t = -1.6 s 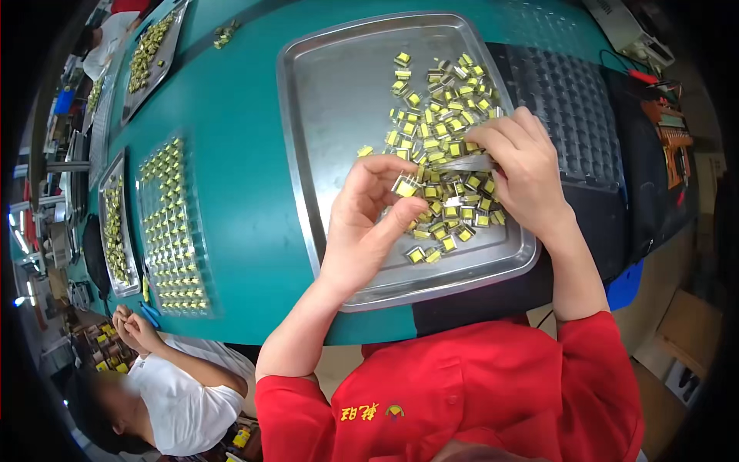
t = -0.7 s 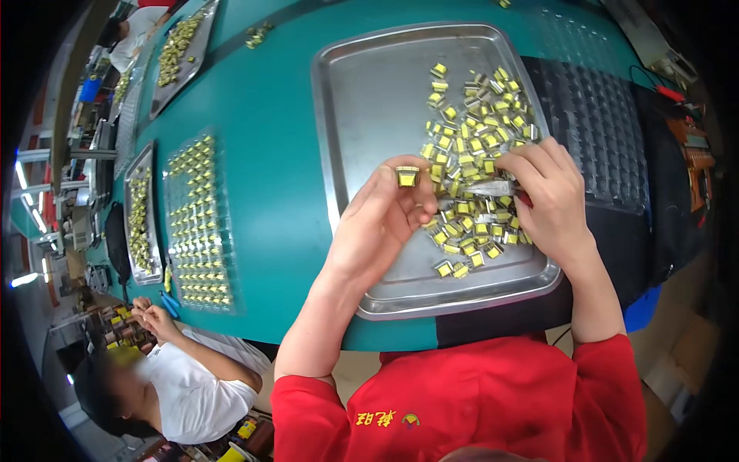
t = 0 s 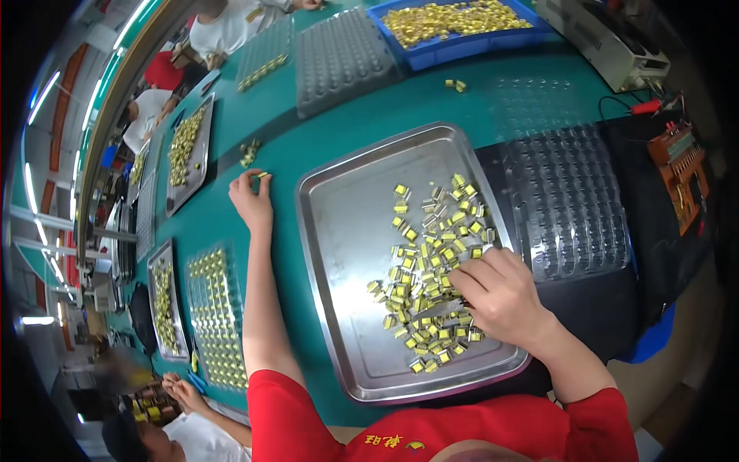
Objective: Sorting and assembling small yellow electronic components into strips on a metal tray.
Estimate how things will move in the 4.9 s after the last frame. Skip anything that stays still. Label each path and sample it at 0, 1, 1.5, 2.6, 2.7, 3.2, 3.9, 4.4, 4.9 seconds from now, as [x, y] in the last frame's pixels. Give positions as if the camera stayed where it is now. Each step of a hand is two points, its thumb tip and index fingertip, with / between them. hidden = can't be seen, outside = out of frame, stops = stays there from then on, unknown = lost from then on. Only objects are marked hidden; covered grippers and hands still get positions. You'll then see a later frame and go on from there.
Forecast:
red-handled needle-nose pliers: [450, 306] [449, 297] [438, 298] [438, 311] [438, 312] [428, 334] stops
small yellow transformer: hidden hidden hidden [362, 290] [363, 290] [372, 293] [384, 302] stops
left hand: [263, 174]/[255, 172] [413, 246]/[411, 211] [395, 257]/[388, 239] [356, 284]/[356, 274] [355, 285]/[356, 276] [379, 303]/[371, 281] [390, 312]/[377, 288] [393, 314]/[382, 291] [396, 316]/[382, 288]
right hand: [473, 292]/[458, 277] [471, 285]/[451, 276] [461, 281]/[449, 275] [458, 294]/[451, 281] [457, 296]/[450, 283] [448, 315]/[438, 300] [448, 313]/[446, 301] [443, 314]/[446, 308] [439, 318]/[440, 310]

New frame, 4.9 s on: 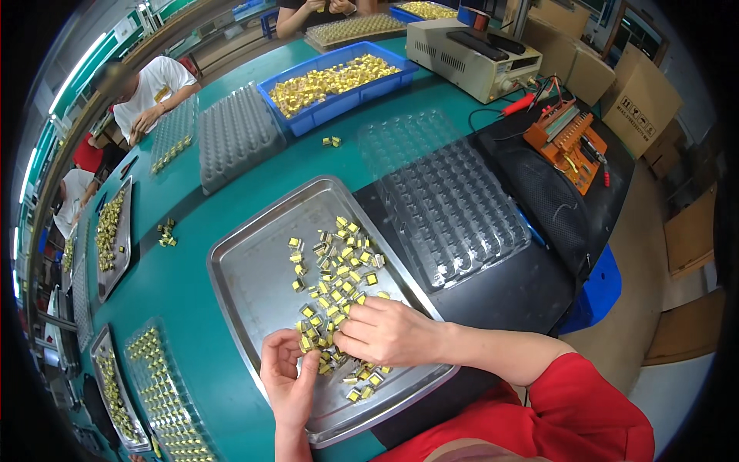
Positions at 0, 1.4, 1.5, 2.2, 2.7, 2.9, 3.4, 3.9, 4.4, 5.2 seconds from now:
red-handled needle-nose pliers: [350, 365] [353, 32] [348, 38] [351, 39] [358, 63] [361, 57] [367, 39] [380, 137] [394, 209] [370, 213]
small yellow transformer: [306, 344] [301, 347] [298, 347] [273, 346] [286, 344] [286, 353] [277, 343] [289, 337] [309, 333] [313, 333]
yellow transformer with metal pins: hidden hidden hidden hidden hidden hidden [357, 46] [350, 164] [352, 237] [337, 242]
left hand: [318, 356]/[297, 332] [312, 355]/[295, 336] [306, 358]/[287, 341] [281, 349]/[263, 335] [296, 351]/[279, 336] [298, 359]/[281, 345] [284, 347]/[269, 336] [298, 346]/[282, 326] [316, 341]/[302, 321] [319, 341]/[306, 322]
right hand: [356, 345]/[354, 338] [352, 37]/[361, 12] [346, 47]/[356, 21] [348, 46]/[360, 32] [351, 65]/[353, 53] [348, 51]/[363, 34] [344, 51]/[353, 45] [348, 163]/[344, 145] [355, 251]/[341, 220] [342, 255]/[324, 230]

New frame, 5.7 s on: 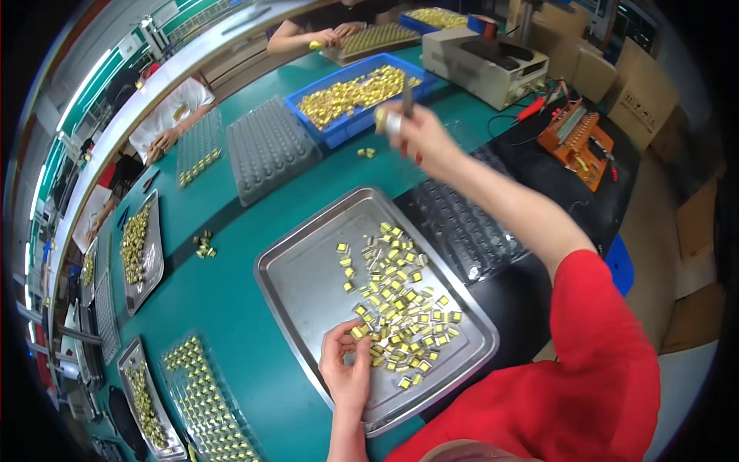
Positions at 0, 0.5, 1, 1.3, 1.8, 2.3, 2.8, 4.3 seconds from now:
red-handled needle-nose pliers: [408, 102] [385, 63] [360, 67] [356, 69] [356, 64] [355, 66] [370, 63] hidden
small yellow transformer: [359, 331] [345, 347] [345, 352] [339, 349] [348, 358] [360, 356] [357, 350] [343, 358]
yellow transformer with metal pins: [382, 117] [369, 67] [348, 71] [345, 69] [341, 66] hidden hidden hidden
left hand: [363, 341]/[351, 326] [355, 351]/[338, 340] [354, 354]/[334, 344] [359, 353]/[337, 343] [356, 360]/[335, 351] [367, 360]/[347, 348] [368, 357]/[350, 342] [354, 368]/[345, 352]
right hand: [380, 122]/[379, 117] [362, 66]/[369, 63] [343, 69]/[349, 66] [351, 64]/[356, 62] [341, 69]/[350, 66] [343, 72]/[349, 68] [379, 57]/[360, 33] [353, 187]/[342, 183]

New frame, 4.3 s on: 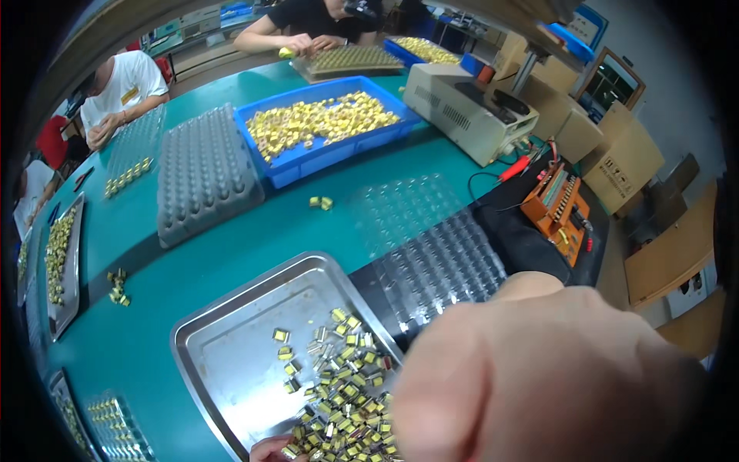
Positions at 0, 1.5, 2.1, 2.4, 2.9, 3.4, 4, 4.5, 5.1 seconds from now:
red-handled needle-nose pliers: hidden hidden hidden hidden [334, 117] [354, 242] [400, 459] [388, 409] [357, 432]
small yellow transformer: [290, 452] hidden hidden [290, 441] [288, 446] [273, 439] [305, 428] [285, 410] [311, 435]
left hand: [303, 460]/[292, 447] [293, 454]/[275, 440] [296, 461]/[279, 445] [300, 451]/[281, 435] [300, 453]/[277, 436] [287, 446]/[262, 431] [314, 435]/[300, 424] [294, 418]/[279, 402] [317, 445]/[302, 422]
right hand: [340, 362]/[311, 334] [485, 355]/[458, 346] [453, 350]/[423, 345] [483, 357]/[445, 362] [342, 130]/[327, 106] [414, 239]/[388, 233] [404, 451]/[375, 457] [411, 393]/[384, 394] [374, 416]/[349, 413]

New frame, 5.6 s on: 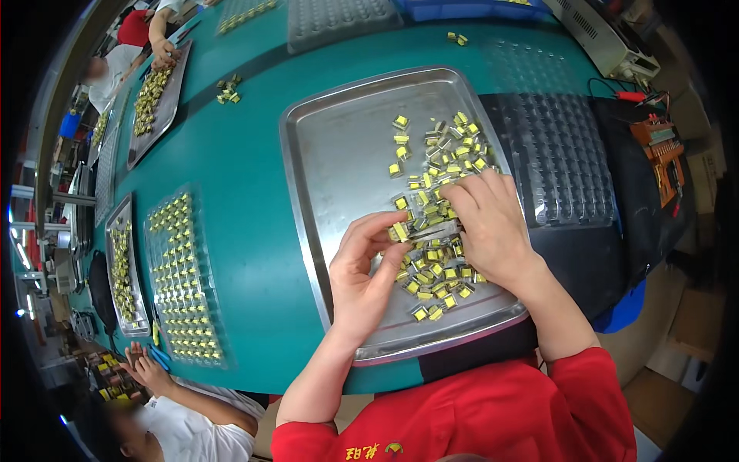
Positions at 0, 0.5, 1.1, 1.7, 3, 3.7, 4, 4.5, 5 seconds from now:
left hand: [400, 246]/[394, 210] [399, 246]/[401, 217] [403, 249]/[406, 210] [403, 248]/[395, 208] [385, 231]/[394, 200] [392, 232]/[406, 206] [394, 234]/[401, 203] [402, 248]/[399, 217] [403, 244]/[406, 218]

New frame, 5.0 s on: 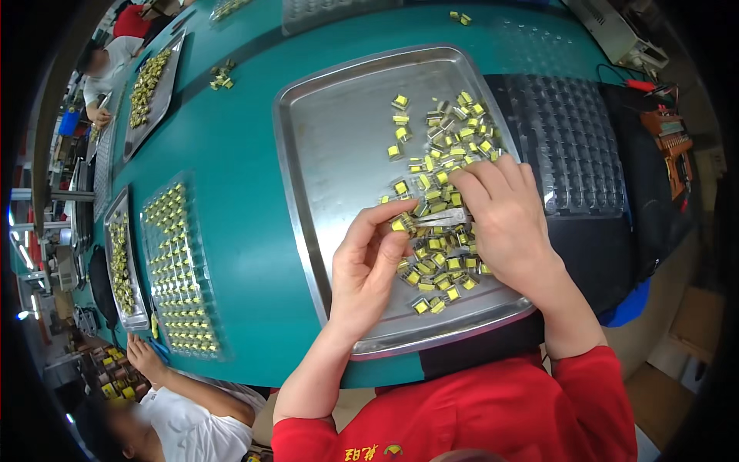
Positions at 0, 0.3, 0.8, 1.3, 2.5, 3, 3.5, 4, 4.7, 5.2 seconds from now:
red-handled needle-nose pliers: [454, 216] [453, 218] [458, 220] [465, 212] [450, 227] [446, 227] [455, 220] [450, 228] [449, 225] [471, 201]
small yellow transformer: [401, 224] [403, 225] [403, 227] [380, 220] [403, 240] [402, 239] [397, 236] [399, 234] [401, 233] [386, 215]
left hand: [404, 232]/[407, 204] [407, 236]/[411, 204] [405, 239]/[409, 197] [348, 220]/[386, 198] [390, 225]/[415, 224] [384, 224]/[414, 225] [378, 220]/[412, 222] [381, 218]/[414, 223] [386, 217]/[411, 220] [369, 205]/[395, 202]
right hand: [482, 203]/[459, 178] [474, 203]/[462, 177] [486, 209]/[458, 188] [489, 203]/[463, 182] [477, 209]/[454, 185] [469, 210]/[450, 188] [476, 204]/[453, 175] [466, 207]/[452, 179] [471, 206]/[452, 178] [485, 189]/[464, 169]

